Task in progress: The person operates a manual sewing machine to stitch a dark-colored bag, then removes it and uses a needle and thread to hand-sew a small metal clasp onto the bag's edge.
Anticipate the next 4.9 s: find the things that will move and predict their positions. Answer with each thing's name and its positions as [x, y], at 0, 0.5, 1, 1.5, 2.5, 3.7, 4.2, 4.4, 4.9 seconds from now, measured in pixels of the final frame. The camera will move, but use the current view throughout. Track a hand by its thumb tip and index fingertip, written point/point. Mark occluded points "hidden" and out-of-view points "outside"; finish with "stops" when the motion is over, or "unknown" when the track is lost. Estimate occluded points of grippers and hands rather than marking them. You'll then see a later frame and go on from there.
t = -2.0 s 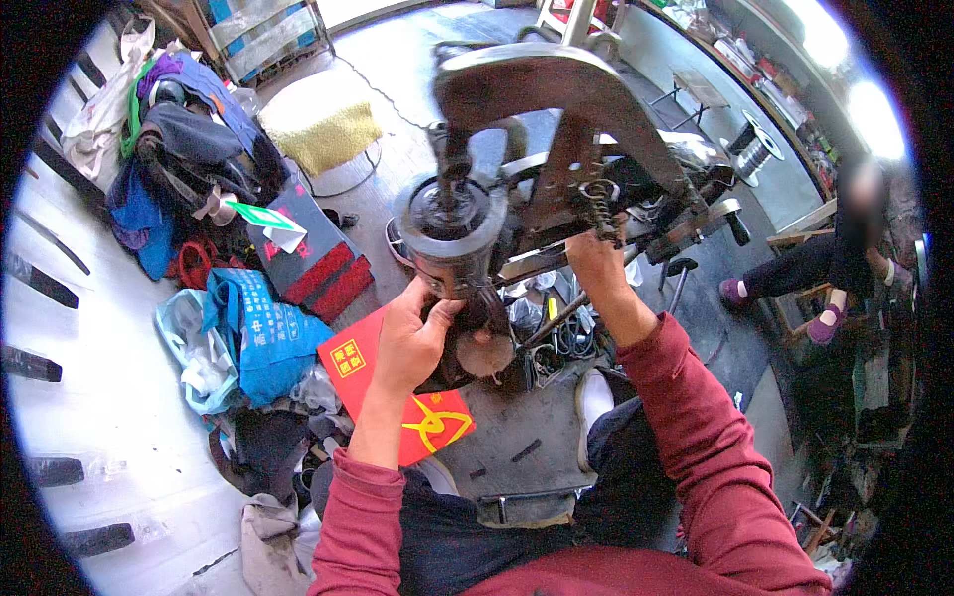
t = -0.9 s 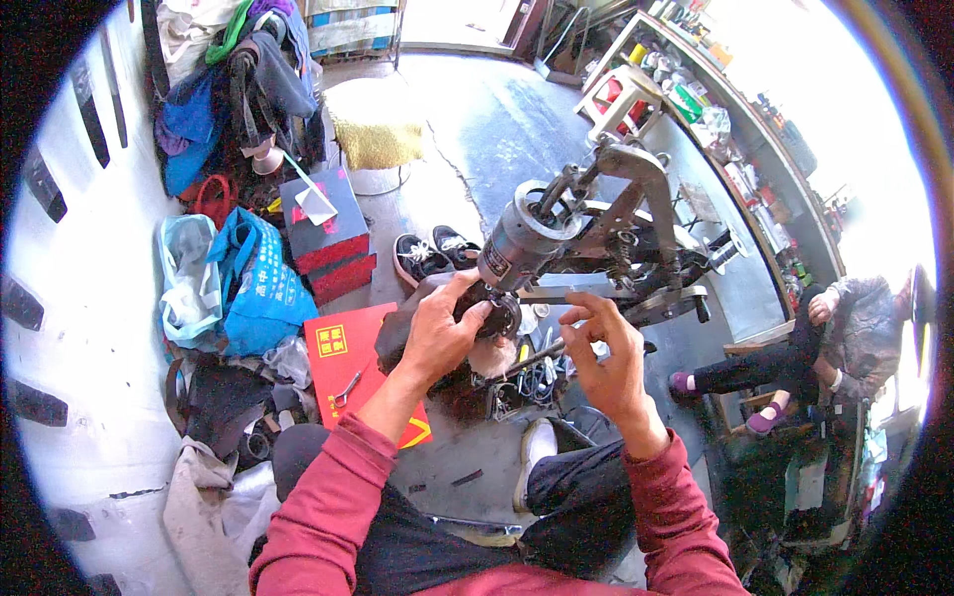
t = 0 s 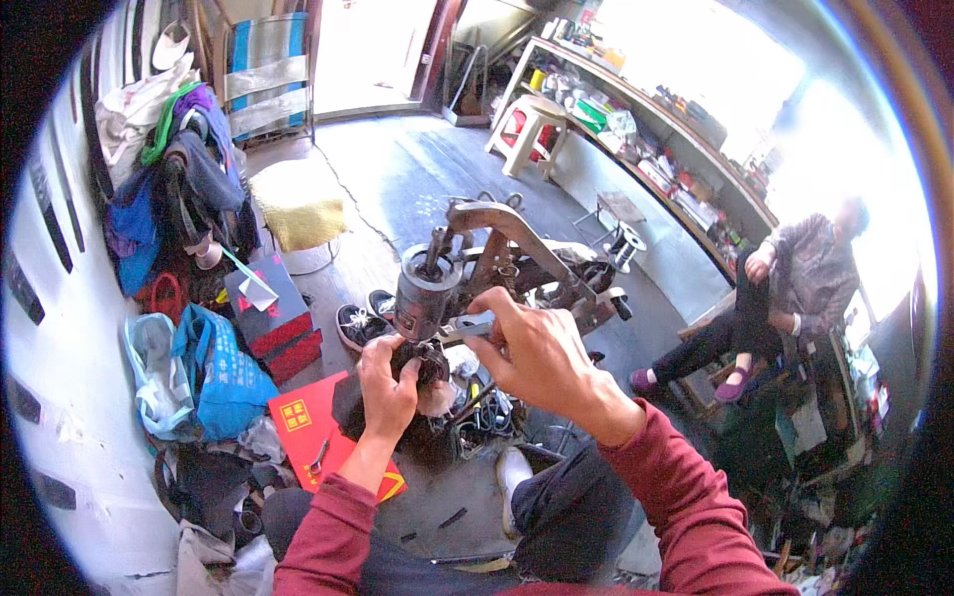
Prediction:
dark brown leather bag with pom-pom: [395, 395] [403, 393] [404, 404] [406, 401] [409, 396] [403, 420] [401, 420] [401, 416] [396, 406]
large black-handled scissors: hidden hidden hidden hidden hidden [449, 437] [443, 425] [444, 425] [488, 408]
left hand: [412, 362]/[400, 341] [405, 361]/[396, 341] [397, 368]/[390, 349] [397, 378]/[401, 351] [391, 379]/[394, 376] [396, 366]/[392, 358] [395, 368]/[393, 362] [396, 368]/[391, 365] [389, 367]/[385, 364]
right hand: [475, 343]/[480, 313] [593, 323]/[600, 320] [621, 300]/[618, 301] [615, 304]/[611, 304] [483, 416]/[498, 412] [478, 427]/[450, 478] [464, 417]/[443, 461] [461, 422]/[441, 460] [465, 419]/[474, 408]

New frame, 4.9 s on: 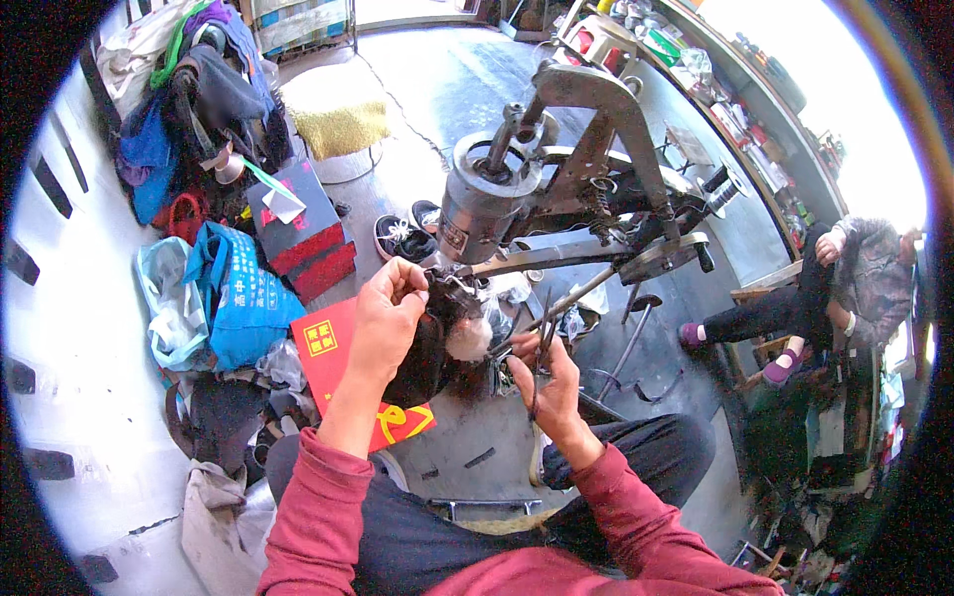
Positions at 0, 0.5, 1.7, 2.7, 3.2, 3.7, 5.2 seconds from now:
dark brown leather bag with pom-pom: [432, 340] [431, 339] [438, 353] [413, 338] [411, 338] [397, 327] [386, 341]
large black-handled scissors: [540, 350] [465, 327] [499, 361] [497, 336] [491, 327] [514, 370] hidden
left hand: [427, 291]/[423, 288] [423, 291]/[421, 283] [415, 290]/[419, 272] [387, 282]/[395, 254] [388, 285]/[396, 256] [356, 285]/[361, 258] [349, 367]/[348, 338]
right hand: [512, 359]/[524, 348] [445, 336]/[463, 305] [476, 365]/[485, 332] [478, 360]/[520, 351] [477, 356]/[521, 341] [495, 387]/[524, 387] [364, 379]/[367, 364]

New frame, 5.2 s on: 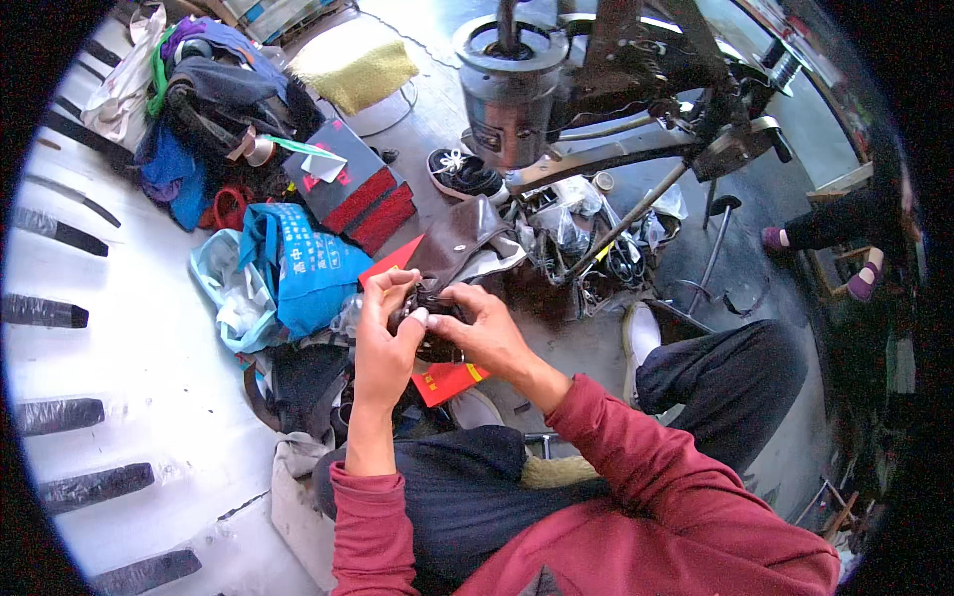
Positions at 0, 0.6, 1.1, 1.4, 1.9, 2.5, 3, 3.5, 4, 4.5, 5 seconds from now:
dark brown leather bag with pom-pom: [452, 276] [450, 264] [440, 273] [449, 274] [454, 271] [466, 281] [453, 300] [407, 311] [403, 342] [437, 349] [442, 330]
left hand: [414, 310]/[408, 280] [449, 323]/[439, 306] [442, 319]/[429, 290] [438, 314]/[434, 292] [438, 314]/[439, 286] [432, 343]/[433, 318] [389, 329]/[374, 303] [317, 317]/[314, 261] [273, 347]/[297, 276] [376, 353]/[390, 297] [322, 311]/[334, 267]
right hand: [435, 320]/[437, 303] [466, 281]/[458, 282] [460, 295]/[459, 266] [471, 301]/[477, 276] [470, 288]/[474, 293] [461, 360]/[452, 327] [528, 302]/[535, 281] [487, 312]/[489, 253] [510, 278]/[497, 236] [403, 343]/[413, 344] [534, 316]/[542, 314]

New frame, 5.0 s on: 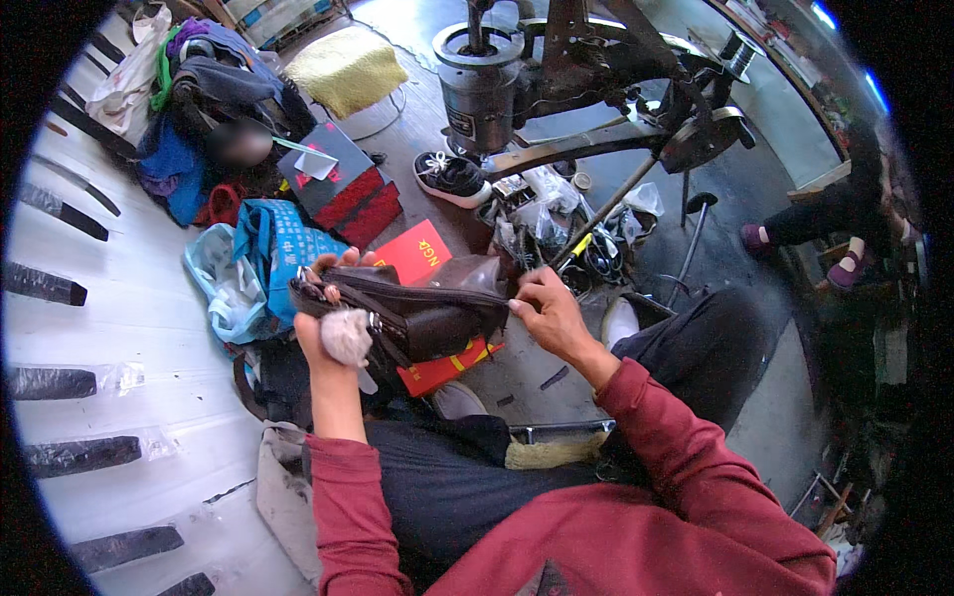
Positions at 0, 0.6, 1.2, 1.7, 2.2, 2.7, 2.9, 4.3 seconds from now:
dark brown leather bag with pom-pom: [425, 313] [426, 323] [424, 323] [436, 324] [437, 323] [429, 326] [427, 333] [441, 313]
left hand: [312, 291]/[325, 252] [344, 268]/[340, 246] [458, 358]/[449, 360] [457, 369]/[465, 364] [457, 326]/[457, 312] [462, 316]/[458, 307] [457, 309]/[453, 301] [457, 308]/[455, 301]
right hand: [513, 303]/[521, 302] [487, 315]/[480, 329] [475, 312]/[466, 326] [475, 355]/[469, 326] [496, 348]/[486, 321] [490, 365]/[479, 345] [504, 339]/[486, 331] [514, 373]/[501, 335]

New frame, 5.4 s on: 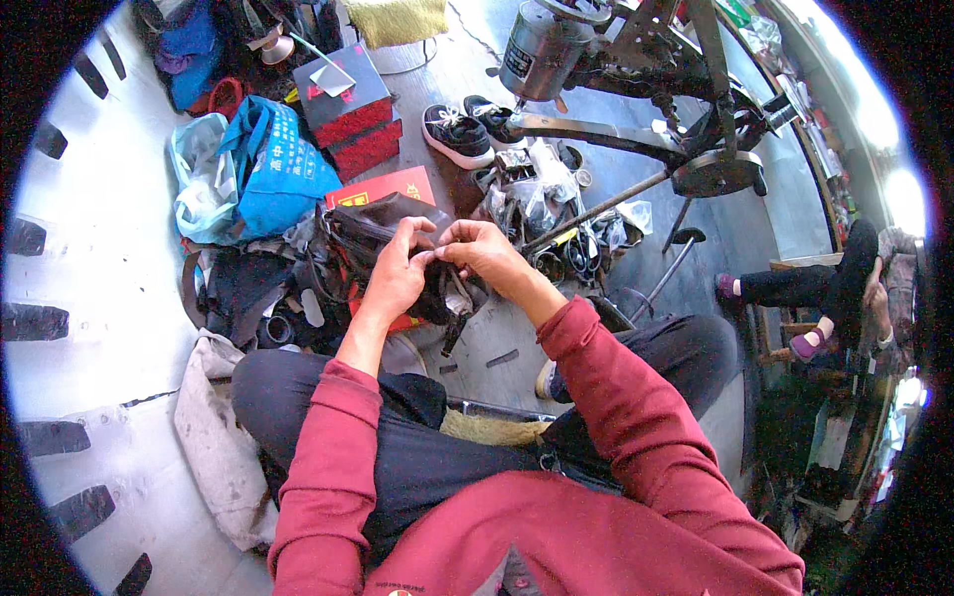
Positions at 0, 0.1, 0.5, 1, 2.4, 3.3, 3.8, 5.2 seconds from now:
dark brown leather bag with pom-pom: [395, 253] [397, 254] [401, 252] [403, 250] [392, 250] [395, 262] [405, 271] [404, 258]
large black-handled scissors: hidden hidden hidden hidden hidden hidden [582, 253] [517, 351]
small metal zipper slider: hidden hidden [452, 291] [448, 300] [432, 297] [412, 198] [411, 190] [411, 190]
left hand: [430, 253]/[430, 229] [429, 252]/[431, 231] [422, 247]/[430, 244] [414, 239]/[424, 236] [403, 282]/[391, 276] [415, 332]/[411, 331] [401, 350]/[402, 343] [421, 356]/[426, 349]
right hand: [438, 254]/[438, 252] [439, 251]/[438, 249] [451, 276]/[451, 271] [456, 295]/[455, 297] [425, 295]/[426, 303] [417, 201]/[419, 197] [580, 256]/[586, 250] [517, 366]/[540, 372]

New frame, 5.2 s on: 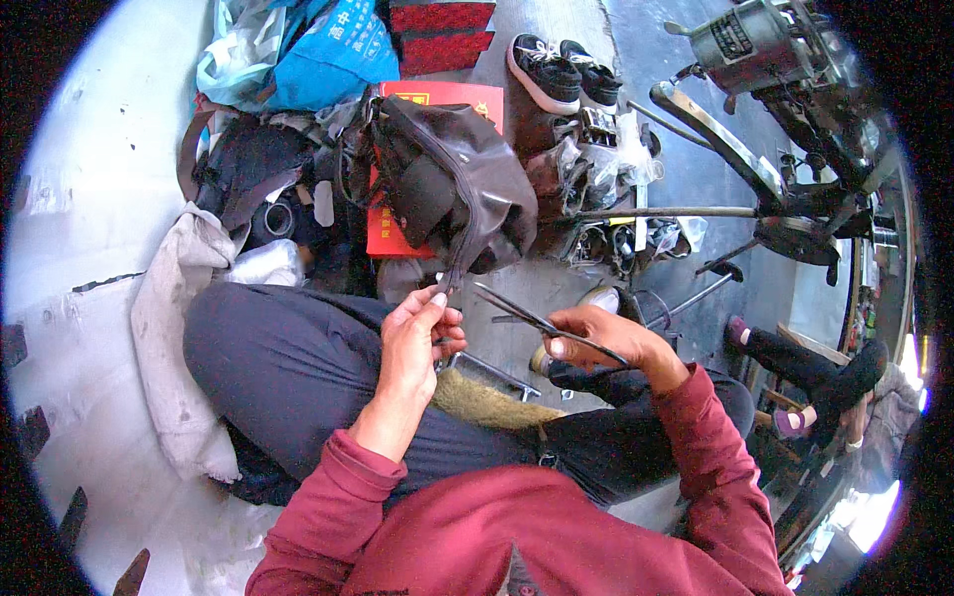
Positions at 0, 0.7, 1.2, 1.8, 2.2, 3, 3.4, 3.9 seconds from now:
large black-handled scissors: [549, 328] [510, 308] [502, 308] [503, 306] [591, 263] [626, 242] hidden hidden
short dark zipper scrap: hidden hidden hidden [433, 300] [486, 357] hidden hidden hidden
left hand: [439, 297]/[446, 289] [436, 299]/[440, 298] [437, 302]/[442, 300] [433, 303]/[437, 304] [489, 360]/[490, 351] [501, 346]/[488, 346] [439, 208]/[441, 219] [469, 264]/[442, 262]
right hand: [548, 347]/[561, 357] [504, 323]/[530, 339] [492, 331]/[522, 329] [487, 328]/[515, 323] [580, 288]/[592, 296] [617, 245]/[625, 246] [583, 232]/[587, 236] [488, 132]/[500, 129]

